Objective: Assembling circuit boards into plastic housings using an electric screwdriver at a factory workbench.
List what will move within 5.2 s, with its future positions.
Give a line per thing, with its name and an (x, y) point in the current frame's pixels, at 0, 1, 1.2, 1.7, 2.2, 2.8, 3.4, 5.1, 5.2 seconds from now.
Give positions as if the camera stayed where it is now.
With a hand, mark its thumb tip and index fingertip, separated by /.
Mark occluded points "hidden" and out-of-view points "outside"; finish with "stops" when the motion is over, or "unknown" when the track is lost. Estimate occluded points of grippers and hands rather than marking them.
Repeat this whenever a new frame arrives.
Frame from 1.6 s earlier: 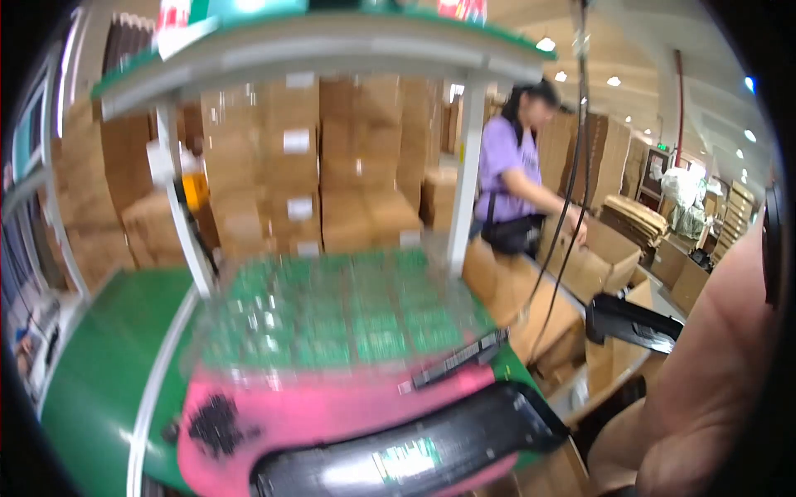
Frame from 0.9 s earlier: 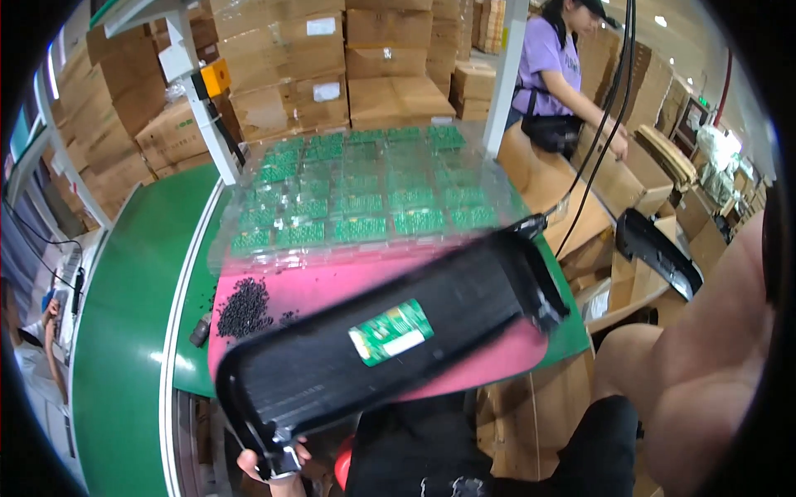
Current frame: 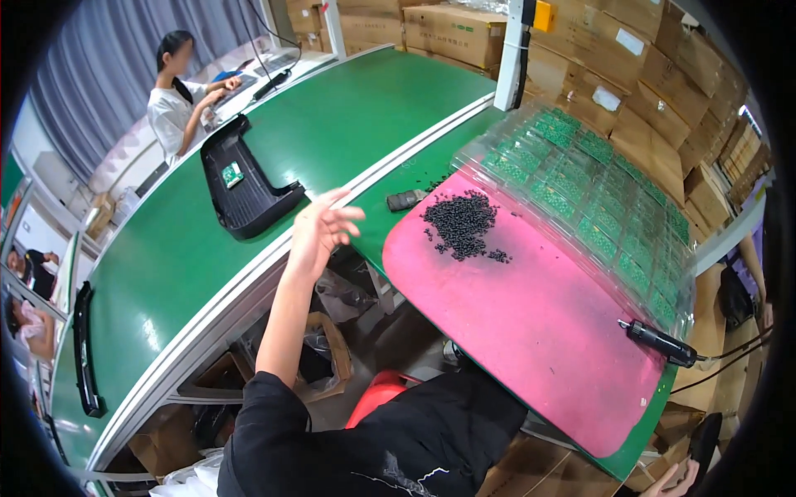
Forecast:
black plastic housing: hidden outside outside outside outside (550, 427) (546, 372) stops
green circuit board: hidden hidden hidden hidden hidden hidden (690, 229) (676, 309) (665, 315)
left hand: (328, 196)/(350, 195) (506, 290)/(507, 295) (506, 286)/(506, 289) (508, 289)/(509, 292) (500, 294)/(503, 299) (506, 330)/(527, 307) (462, 295)/(478, 280) (615, 340)/(643, 270) (617, 329)/(647, 286)
right hand: (678, 466)/(690, 470) outside outside outside outside (567, 476)/(573, 471) (691, 269)/(698, 243) (661, 331)/(692, 262) (672, 344)/(695, 295)

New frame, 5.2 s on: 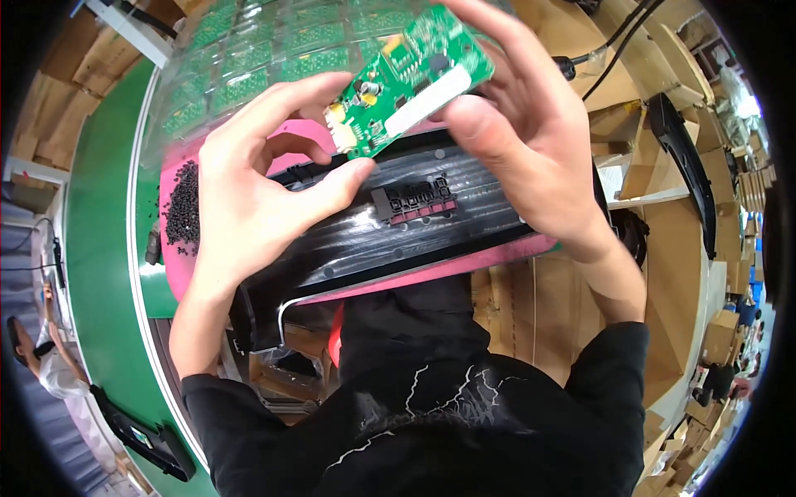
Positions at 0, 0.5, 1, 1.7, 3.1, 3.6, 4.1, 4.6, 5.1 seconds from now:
green circuit board: (408, 82) (420, 201) stops
black electric screwdriver: (563, 67) (563, 67) (563, 67) (563, 67) (580, 224) (570, 114) (533, 93) (512, 86) (490, 169)
left hand: (358, 169)/(345, 82) (384, 231)/(386, 183) (381, 232)/(386, 184) (214, 143)/(208, 145) (391, 218)/(393, 198) (369, 192)/(375, 180) (383, 220)/(378, 205) (377, 214)/(377, 204) (391, 210)/(384, 196)
right hand: (440, 121)/(434, 10) (464, 218)/(455, 168) (463, 218)/(453, 169) (582, 102)/(578, 67) (729, 389)/(692, 165) (596, 113)/(528, 78) (523, 78)/(481, 76) (494, 78)/(455, 76) (715, 208)/(562, 79)

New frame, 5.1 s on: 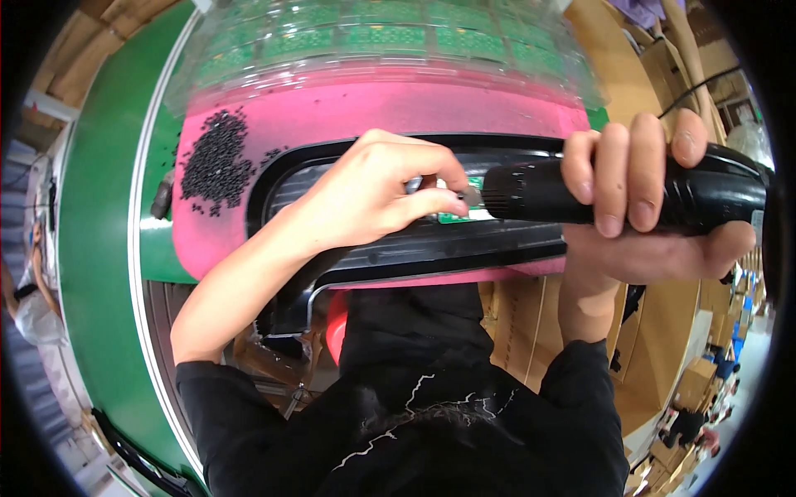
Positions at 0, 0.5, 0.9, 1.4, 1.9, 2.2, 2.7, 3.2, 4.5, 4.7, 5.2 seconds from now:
black electric screwdriver: (616, 193) (594, 126) (572, 118) (552, 90) (609, 181) (636, 198) (631, 165) (621, 145) (587, 168) (574, 152) (552, 126)
left hand: (460, 204)/(454, 189) (428, 141)/(432, 135) (431, 138)/(417, 142) (427, 163)/(421, 152) (453, 190)/(447, 175) (435, 181)/(444, 150) (261, 158)/(265, 140) (265, 116)/(256, 116) (418, 210)/(431, 173) (414, 198)/(428, 166) (251, 215)/(240, 231)
right hand: (751, 259)/(686, 143) (645, 139)/(540, 86) (585, 116)/(507, 85) (509, 107)/(462, 80) (737, 266)/(661, 129) (736, 266)/(662, 145) (641, 163)/(594, 133) (606, 155)/(564, 123) (590, 207)/(508, 142) (523, 212)/(478, 141) (570, 96)/(523, 96)

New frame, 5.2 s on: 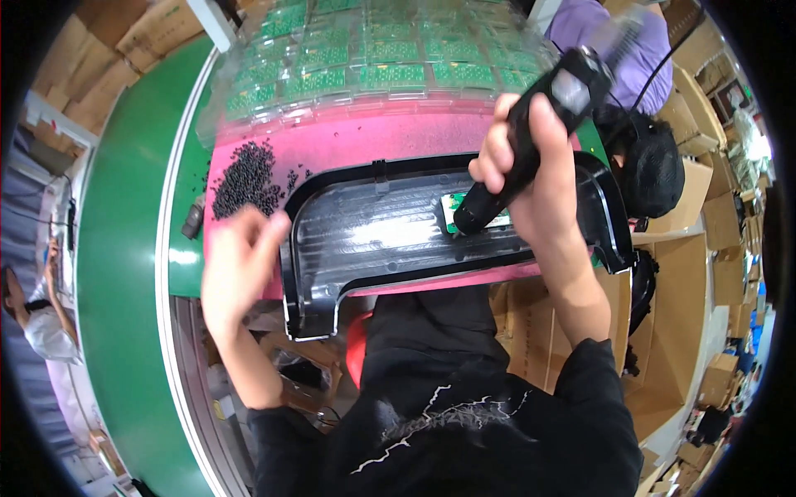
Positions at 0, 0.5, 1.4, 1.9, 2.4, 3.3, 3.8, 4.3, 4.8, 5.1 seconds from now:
black plastic housing: (435, 226) (481, 220) (97, 333) (108, 391) stops
black plastic housing: hidden hidden hidden hidden (649, 304) (555, 263) (457, 246) (461, 243) (462, 241) (449, 246)
green circuit board: hidden hidden hidden hidden hidden hidden (280, 27) (280, 27) (272, 20) (262, 76)
black electric screwdriver: (535, 137) (475, 122) stops
left hand: (285, 228)/(274, 242) (299, 324)/(350, 298) (133, 414)/(127, 377) (131, 320)/(144, 291) (220, 230)/(239, 216) (301, 249)/(310, 232) (307, 250)/(302, 207) (310, 255)/(313, 207) (312, 249)/(318, 209) (331, 237)/(299, 177)
right hand: (536, 106)/(504, 113) (494, 163)/(482, 135) (598, 233)/(603, 234) (603, 225)/(603, 223) (645, 327)/(643, 323) (647, 321)/(654, 307) (438, 136)/(447, 129) (301, 40)/(298, 16) (282, 25)/outside (273, 108)/(262, 34)

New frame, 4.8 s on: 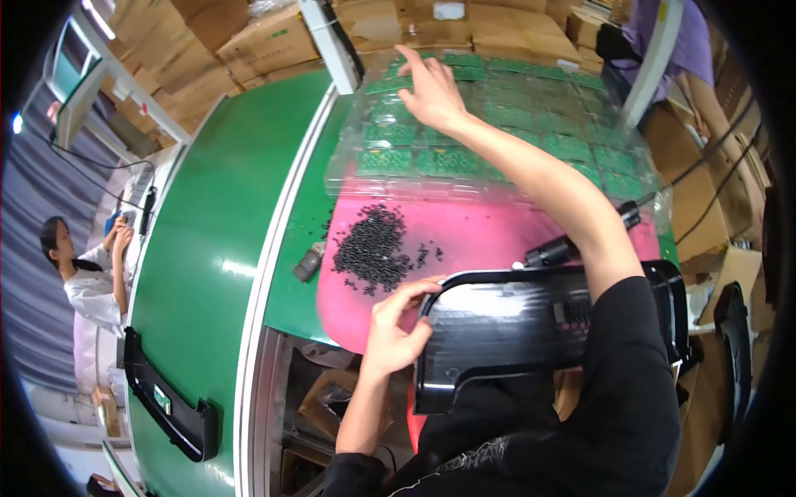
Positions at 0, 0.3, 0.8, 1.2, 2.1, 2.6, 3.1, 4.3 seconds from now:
green circuit board: (400, 82) (434, 177) (624, 262) (584, 304) (573, 312) stops
black electric screwdriver: (580, 236) (580, 236) (580, 236) (580, 236) (580, 236) (580, 236) (575, 234) (677, 343)
left hand: (423, 320)/(437, 287) (448, 317)/(431, 261) (561, 299)/(580, 229) (550, 328)/(568, 278) (537, 339)/(551, 298) (539, 303)/(542, 269) (413, 253)/(420, 235) (566, 298)/(569, 288)
right hand: (409, 88)/(402, 47) (444, 213)/(432, 127) (606, 282)/(652, 199) (607, 321)/(614, 278) (594, 330)/(598, 292) (607, 319)/(622, 263) (615, 205)/(615, 182) (750, 353)/(735, 299)

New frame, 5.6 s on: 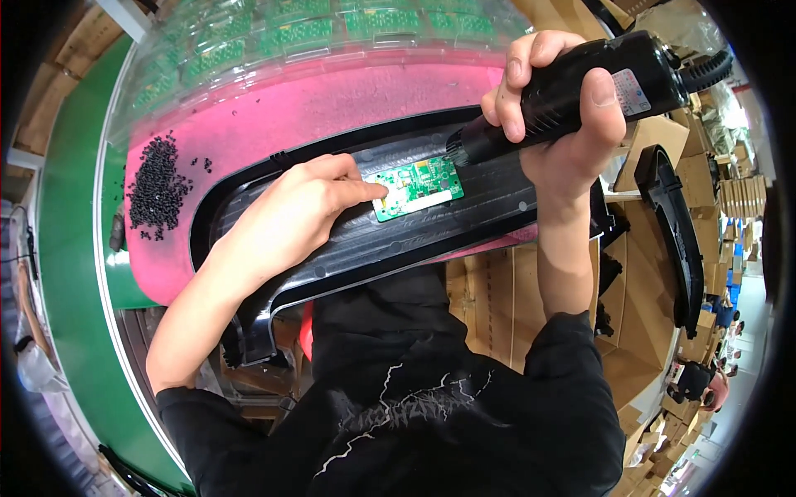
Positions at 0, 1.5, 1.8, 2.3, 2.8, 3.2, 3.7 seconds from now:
black electric screwdriver: (572, 97) (554, 215) (553, 217) (534, 212) (485, 141) (414, 98) (398, 110)
left hand: (345, 202)/(381, 188) (366, 194)/(374, 168) (367, 193)/(374, 173) (363, 181)/(370, 163) (352, 178)/(358, 163) (354, 185)/(355, 173) (353, 190)/(360, 174)
right hand: (612, 82)/(534, 55) (725, 349)/(725, 216) (716, 358)/(719, 236) (704, 345)/(699, 188) (666, 213)/(520, 79) (564, 83)/(424, 48) (563, 112)/(418, 58)

